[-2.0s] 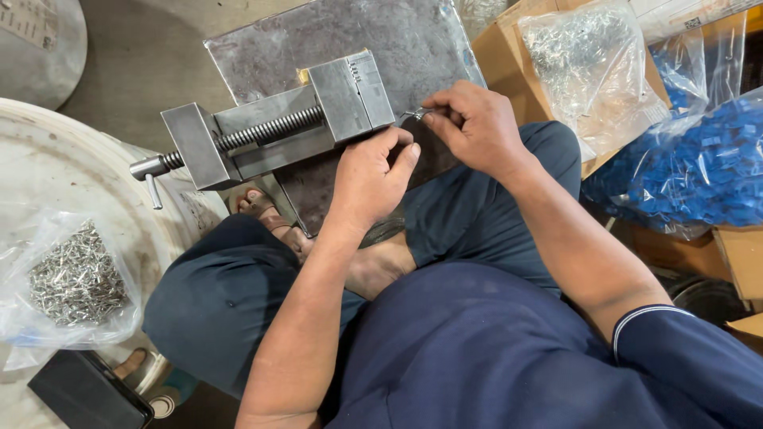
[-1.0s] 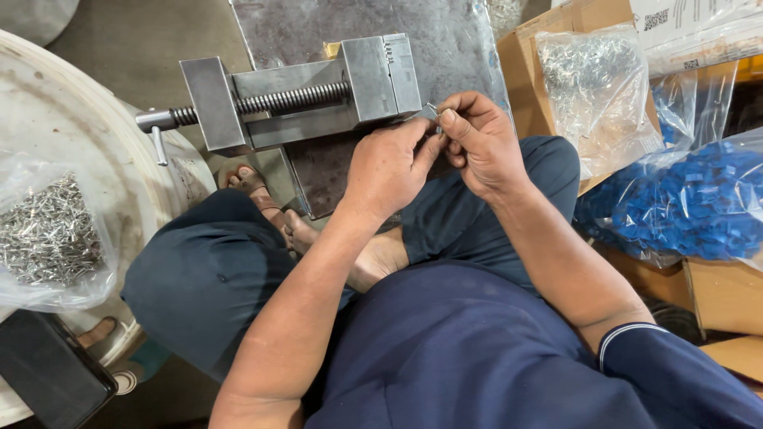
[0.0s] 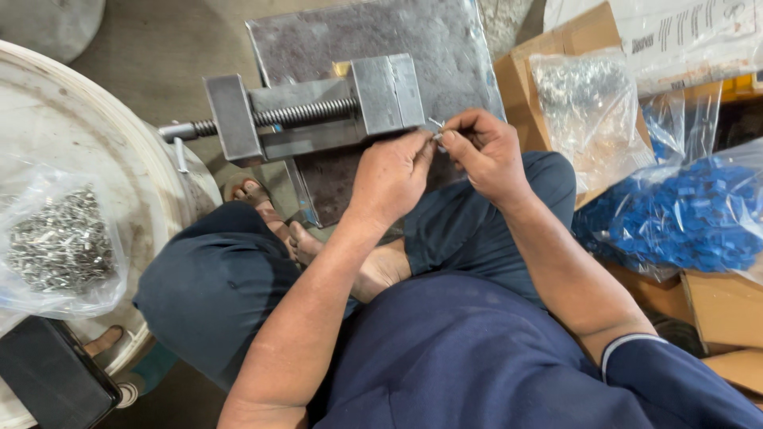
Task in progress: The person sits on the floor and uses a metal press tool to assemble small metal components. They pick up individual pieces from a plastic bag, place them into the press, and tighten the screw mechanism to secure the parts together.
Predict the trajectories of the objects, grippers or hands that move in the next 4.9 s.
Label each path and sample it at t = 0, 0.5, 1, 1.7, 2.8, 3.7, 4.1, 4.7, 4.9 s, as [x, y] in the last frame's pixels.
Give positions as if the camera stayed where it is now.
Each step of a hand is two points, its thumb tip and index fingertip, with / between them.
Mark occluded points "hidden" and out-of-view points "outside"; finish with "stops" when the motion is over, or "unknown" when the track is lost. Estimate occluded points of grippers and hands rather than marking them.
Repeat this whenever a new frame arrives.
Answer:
small metal pin: [436, 135] [400, 68] [398, 68] hidden hidden hidden hidden hidden hidden
small metal pin: hidden hidden hidden [444, 129] [436, 133] [405, 64] [399, 69] hidden hidden
right hand: [448, 137]/[447, 132] [409, 67]/[414, 61] [406, 70]/[408, 63] [457, 135]/[460, 123] [445, 133]/[444, 128] [416, 66]/[420, 59] [410, 71]/[411, 63] [447, 110]/[447, 100] [437, 121]/[437, 109]

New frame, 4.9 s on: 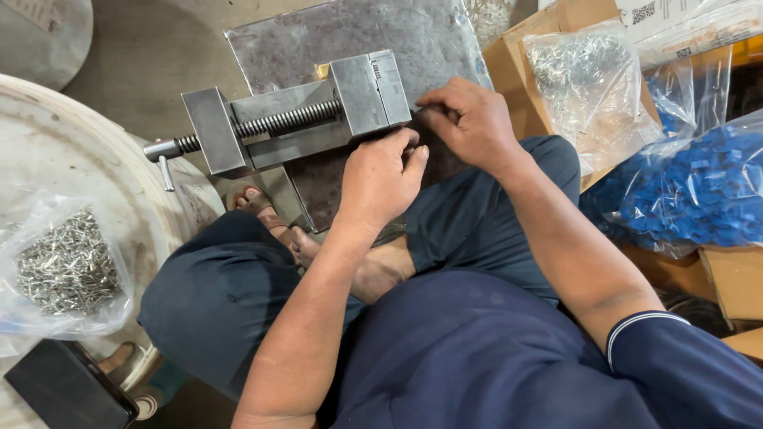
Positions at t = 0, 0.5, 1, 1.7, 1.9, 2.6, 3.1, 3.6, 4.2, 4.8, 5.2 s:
small metal pin: [418, 110] [426, 137] [423, 129] [384, 73] [383, 73] [385, 77] hidden hidden hidden hidden hidden
left hand: [426, 149]/[417, 140] [435, 149]/[418, 153] [423, 141]/[421, 144] [436, 151]/[423, 141] [436, 151]/[421, 141] [437, 152]/[423, 142] [436, 150]/[423, 138] [417, 169]/[401, 152] [393, 169]/[376, 164] [387, 166]/[371, 162] [378, 167]/[361, 164]
right hand: [428, 114]/[427, 102] [433, 122]/[429, 120] [432, 127]/[430, 124] [395, 75]/[398, 66] [395, 75]/[398, 68] [397, 80]/[399, 70] [411, 75]/[408, 48] [543, 92]/[553, 75] [612, 116]/[619, 106] [593, 108]/[599, 107] [574, 129]/[603, 99]

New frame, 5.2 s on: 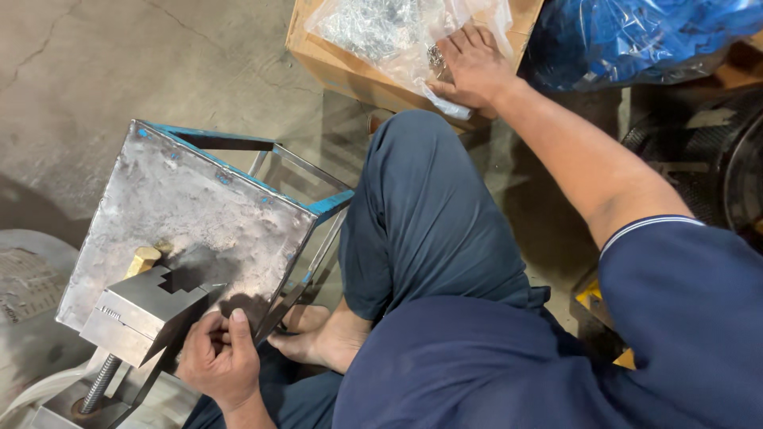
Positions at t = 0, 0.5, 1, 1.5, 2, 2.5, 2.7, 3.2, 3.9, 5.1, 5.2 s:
clear plastic bag of metal pins: [405, 38] [419, 22] [412, 12] [415, 14] [414, 16] stops
handful of metal pins: hidden hidden hidden hidden hidden hidden [457, 28] [461, 47] [477, 46] [222, 235] [219, 237]
right hand: [416, 83]/[424, 20] [377, 40]/[400, 2] [422, 67]/[435, 62] [436, 24]/[442, 28] [449, 19]/[445, 14] [429, 65]/[425, 57] [436, 30]/[436, 15] [443, 24]/[448, 12] outside/[473, 4] [195, 231]/[179, 229] [203, 245]/[183, 247]

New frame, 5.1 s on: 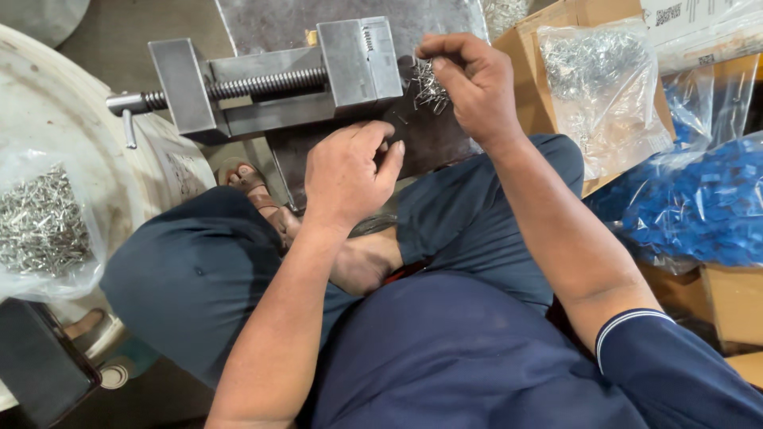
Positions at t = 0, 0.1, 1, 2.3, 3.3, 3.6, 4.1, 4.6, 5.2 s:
small metal pin: hidden hidden [401, 137] [369, 43] hidden hidden hidden hidden hidden
small metal pin: hidden hidden hidden hidden hidden hidden [411, 109] [401, 131] [371, 43]
right hand: [436, 58]/[427, 43] [443, 74]/[437, 57] [412, 135]/[410, 131] [377, 40]/[379, 35] [414, 56]/[410, 40] [451, 118]/[453, 107] [415, 117]/[417, 108] [416, 128]/[412, 130] [382, 42]/[388, 33]

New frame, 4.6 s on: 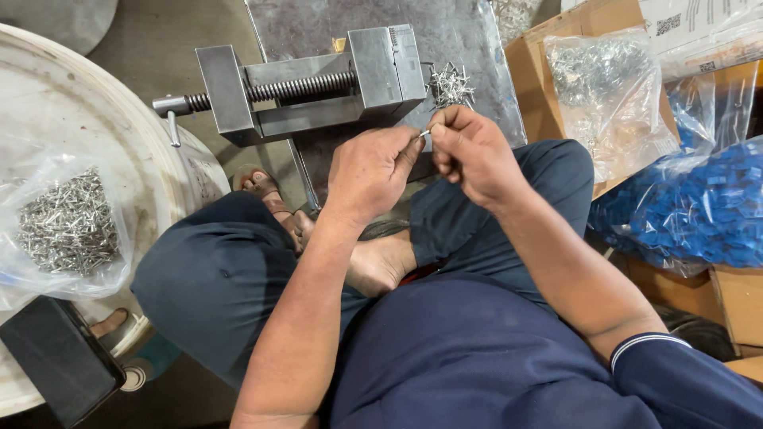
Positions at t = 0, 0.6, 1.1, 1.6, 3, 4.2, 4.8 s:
small metal pin: [424, 132] [400, 49] [396, 45] hidden hidden hidden hidden
left hand: [420, 144]/[415, 146] [423, 145]/[413, 126] [424, 145]/[412, 125] [424, 144]/[410, 123] [175, 109]/[149, 100] [122, 68]/[162, 67] [154, 77]/[164, 93]
right hand: [438, 130]/[434, 132] [411, 47]/[416, 39] [404, 44]/[408, 34] [469, 98]/[472, 84] [468, 125]/[475, 125] stops

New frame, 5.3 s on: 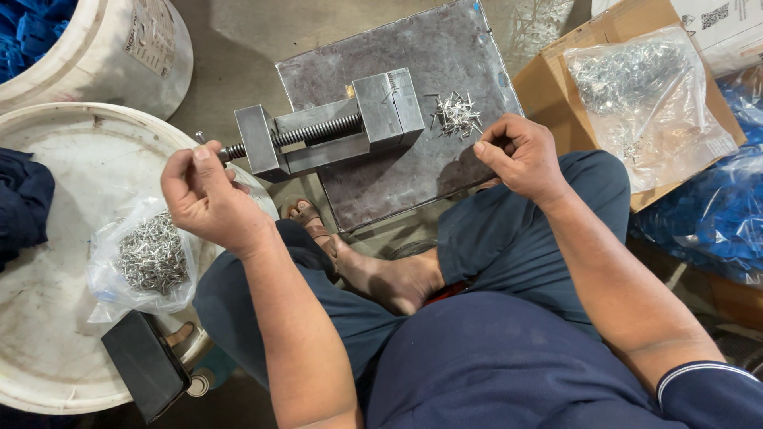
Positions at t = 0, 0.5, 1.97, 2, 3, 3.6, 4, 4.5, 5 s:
small metal pin: hidden hidden hidden hidden [417, 147] [416, 146] [424, 155] [401, 91] [403, 84]
left hand: [202, 153]/[198, 152] [207, 139]/[194, 142] [200, 132]/[221, 137] [199, 131]/[215, 129] [419, 156]/[416, 163] [418, 152]/[415, 163] [425, 167]/[418, 172] [435, 165]/[424, 150] [436, 163]/[425, 150]
right hand: [477, 146]/[486, 148] [477, 145]/[486, 148] [481, 145]/[486, 148] [482, 144]/[487, 147] [425, 114]/[423, 95] [424, 119]/[420, 98] [432, 154]/[428, 144] [409, 93]/[406, 83] [413, 88]/[404, 72]

